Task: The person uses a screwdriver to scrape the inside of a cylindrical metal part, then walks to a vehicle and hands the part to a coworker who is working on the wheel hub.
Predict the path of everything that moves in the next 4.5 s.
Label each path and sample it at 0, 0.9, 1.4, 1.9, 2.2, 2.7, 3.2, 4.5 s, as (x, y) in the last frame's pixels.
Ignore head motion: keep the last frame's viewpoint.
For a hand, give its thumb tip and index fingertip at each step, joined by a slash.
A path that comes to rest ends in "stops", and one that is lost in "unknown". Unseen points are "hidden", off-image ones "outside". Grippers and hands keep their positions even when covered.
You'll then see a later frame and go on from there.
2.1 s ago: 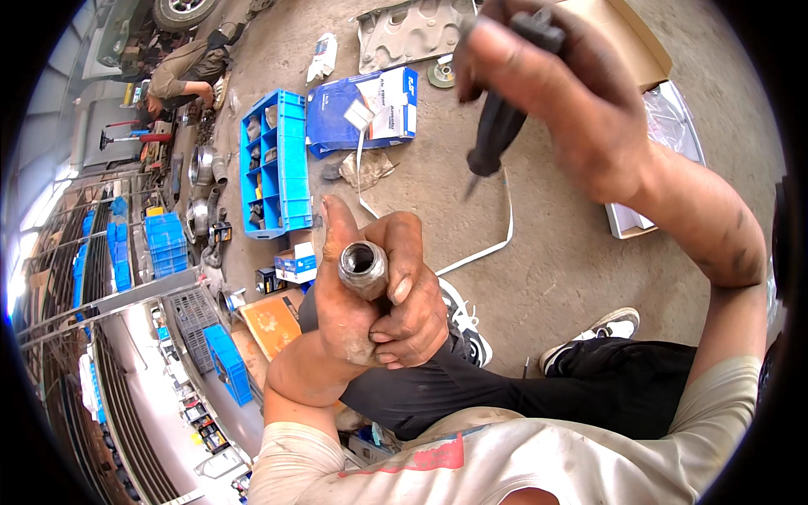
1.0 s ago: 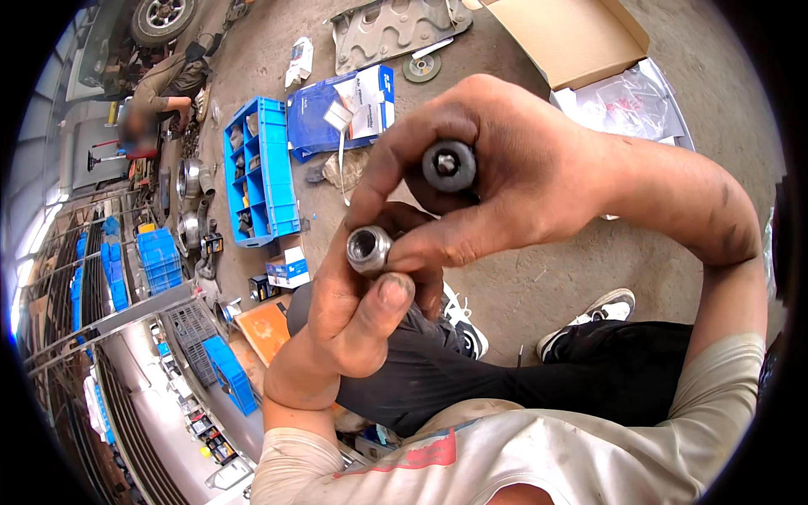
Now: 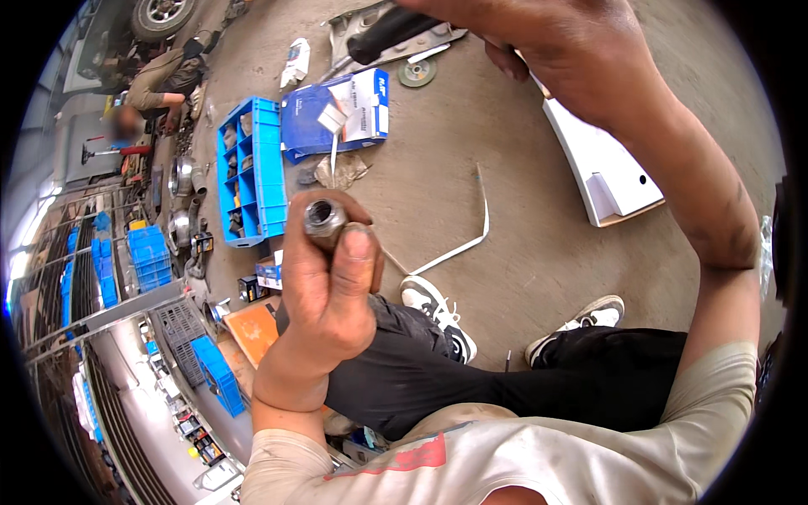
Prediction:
black-handled flathead screwdriver: (385, 34) (442, 196) (437, 221) (464, 218) (441, 158) (430, 87) hidden hidden
cylindrical threaded metal part: (326, 222) (324, 231) (324, 237) (342, 273) (345, 309) (329, 296) (346, 284) (348, 261)
left hand: (360, 236)/(362, 219) (365, 242)/(353, 201) (363, 253)/(359, 207) (373, 308)/(380, 249) (354, 367)/(387, 303) (339, 346)/(376, 301) (390, 312)/(382, 253) (396, 283)/(376, 229)
right hand: outside (561, 323)/(547, 148) (548, 351)/(523, 201) (588, 286)/(558, 158) (488, 21)/(480, 65) outside/(466, 22) unknown

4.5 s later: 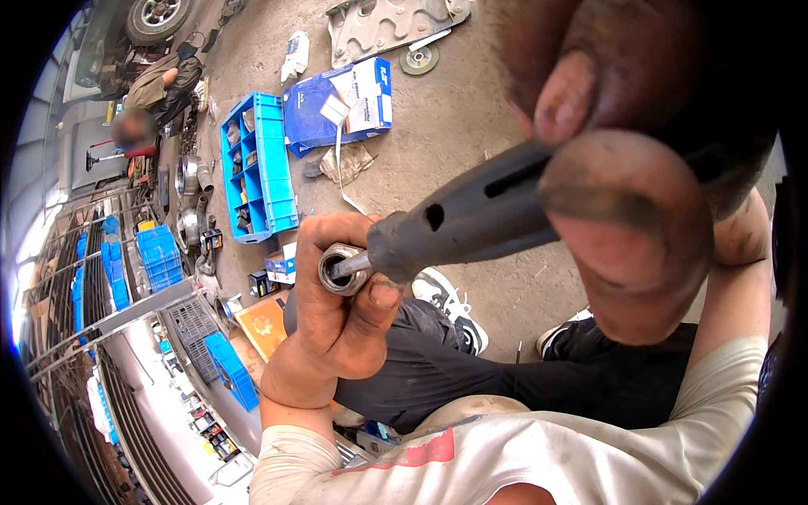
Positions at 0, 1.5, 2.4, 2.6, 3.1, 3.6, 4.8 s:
cylindrical threaded metal part: (345, 269) (351, 269) (364, 290) (359, 295) (377, 292) (375, 303) (366, 307)
left hand: (396, 290)/(372, 234) (394, 297)/(389, 246) (399, 325)/(400, 281) (399, 330)/(398, 286) (416, 327)/(417, 268) (416, 340)/(419, 284) (440, 320)/(410, 295)

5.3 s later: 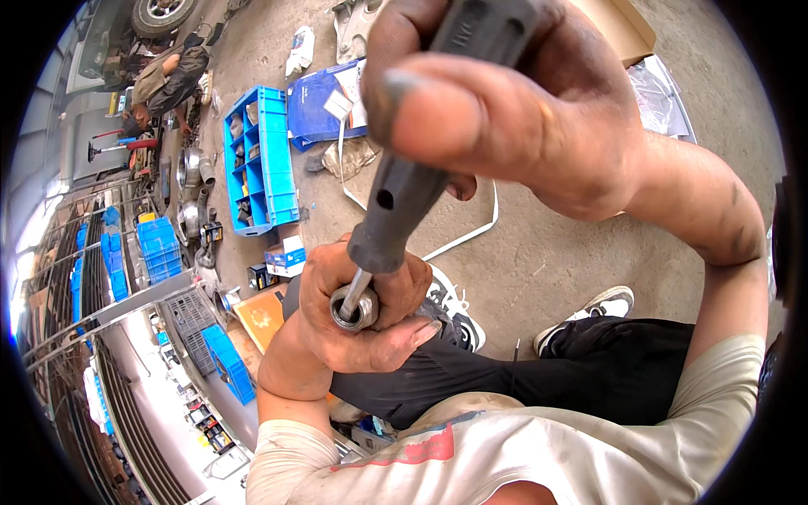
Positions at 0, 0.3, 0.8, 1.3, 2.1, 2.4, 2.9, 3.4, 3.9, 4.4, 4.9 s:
black-handled flathead screwdriver: hidden hidden hidden hidden hidden hidden (404, 173) (422, 96) (436, 139) (441, 173) (417, 158)
cylindrical threaded metal part: (355, 307) (360, 282) (344, 286) (329, 297) (316, 256) (316, 255) (345, 241) (330, 239) (338, 241) (346, 274) (324, 289)
left hand: (423, 322)/(379, 319) (431, 287)/(392, 285) (398, 228)/(367, 255) (366, 216)/(337, 249) (363, 205)/(331, 231) (370, 205)/(337, 230) (389, 211)/(355, 221) (379, 205)/(342, 229) (384, 211)/(350, 227) (377, 223)/(348, 236) (362, 231)/(328, 247)

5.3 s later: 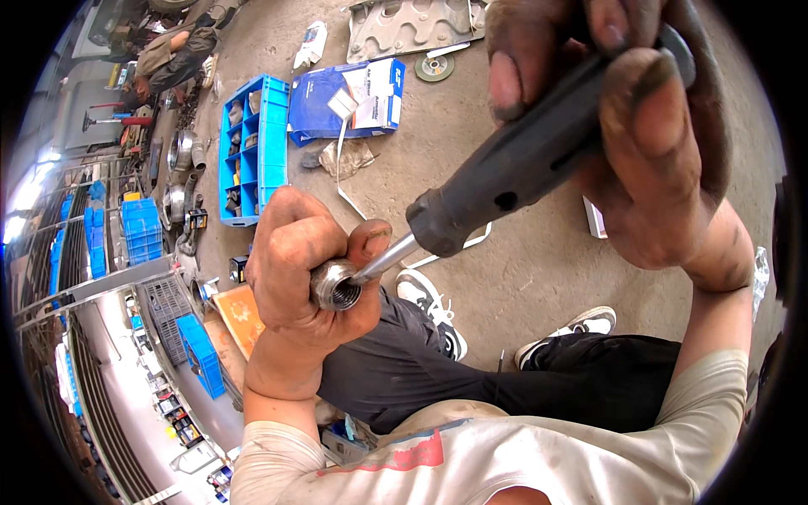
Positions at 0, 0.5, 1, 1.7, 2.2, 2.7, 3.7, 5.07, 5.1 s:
black-handled flathead screwdriver: (502, 174) (507, 194) (499, 198) (479, 222) (502, 249) (494, 256) (421, 204) (477, 212) (479, 215)
cylindrical threaded metal part: (336, 284) (354, 286) (367, 300) (338, 314) (338, 305) (351, 295) (304, 211) (354, 203) (356, 202)
left hand: (374, 224)/(342, 240) (391, 226)/(360, 239) (403, 248)/(368, 242) (382, 237)/(337, 261) (380, 231)/(333, 249) (401, 236)/(363, 245) (351, 186)/(338, 207) (412, 187)/(386, 215) (414, 186)/(387, 212)
right hand: (523, 209)/(543, 133) (532, 228)/(552, 139) (508, 205)/(525, 118) (498, 209)/(522, 116) (602, 270)/(634, 146) (588, 304)/(618, 162) (482, 266)/(545, 191) (540, 333)/(612, 281) (535, 333)/(607, 285)

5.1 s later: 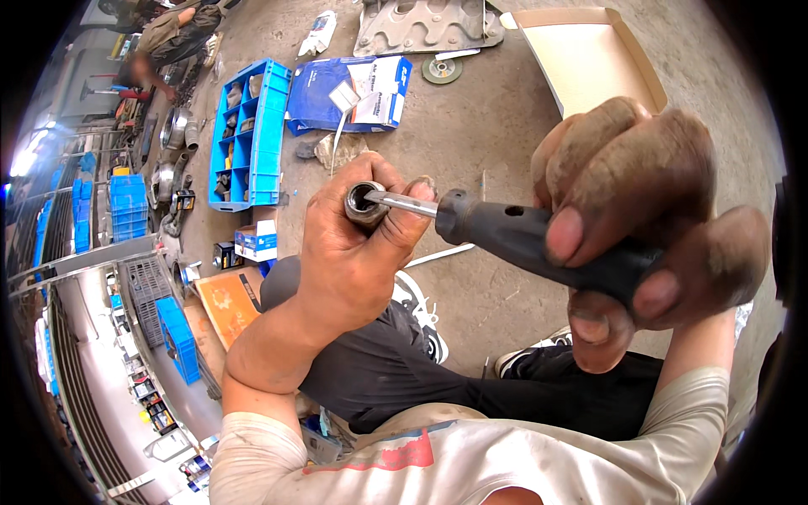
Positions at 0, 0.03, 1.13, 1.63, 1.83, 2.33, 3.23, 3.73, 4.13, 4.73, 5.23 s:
black-handled flathead screwdriver: (515, 232) (516, 236) (518, 263) (528, 275) (539, 280) (572, 143) (532, 114) (498, 204) (490, 207) (484, 198) (500, 156)
cylindrical threaded metal part: (366, 205) (368, 203) (380, 232) (389, 276) (394, 320) (371, 294) (390, 237) (389, 241) (391, 242) (395, 245) (388, 223)
left hand: (429, 194)/(397, 219) (431, 193)/(398, 217) (442, 232)/(411, 243) (453, 312)/(447, 277) (440, 383)/(427, 351) (403, 367)/(378, 341) (445, 224)/(402, 236) (437, 232)/(398, 224) (394, 232)/(391, 219) (395, 235)/(395, 220) (446, 237)/(415, 246)
right hand: (558, 353)/(645, 313) (553, 353)/(639, 316) (549, 333)/(625, 329) (586, 350)/(651, 305) (627, 339)/(668, 242) (696, 76)/(660, 47) (493, 152)/(486, 117) (446, 250)/(437, 215) (445, 254)/(437, 224) (442, 245)/(434, 227) (438, 203)/(472, 191)

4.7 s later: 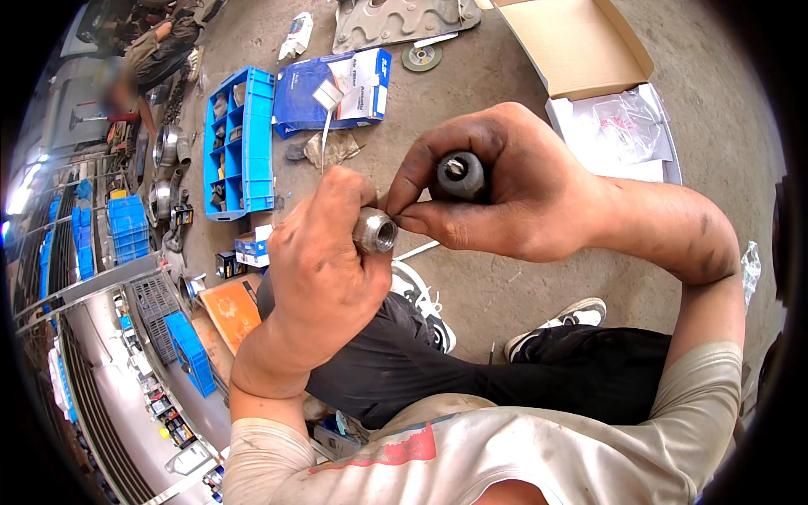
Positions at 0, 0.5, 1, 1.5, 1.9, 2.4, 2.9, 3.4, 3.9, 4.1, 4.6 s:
black-handled flathead screwdriver: (460, 174) (469, 128) (481, 134) (553, 217) (513, 269) (516, 268) (518, 280) (526, 307) (524, 314) (528, 316) (552, 321)
cylindrical threaded metal part: (375, 232) (362, 209) (352, 207) (386, 197) (411, 221) (413, 224) (417, 232) (412, 255) (412, 262) stops
left hand: (377, 223)/(372, 207) (422, 218)/(393, 231) (412, 212)/(377, 232) (437, 202)/(409, 226) (455, 236)/(422, 230) (462, 243)/(427, 229) (464, 255)/(433, 229) (465, 293)/(435, 273) (458, 308)/(441, 290) (458, 314)/(441, 293) (453, 316)/(424, 308)
right hand: (419, 227)/(411, 210) (407, 183)/(444, 168) (426, 97)/(447, 129) (647, 454)/(655, 379) (563, 441)/(606, 369) (580, 436)/(607, 378) (574, 441)/(599, 392) (569, 414)/(598, 384) (568, 411)/(596, 389) (566, 413)/(594, 395) (568, 409)/(594, 400)

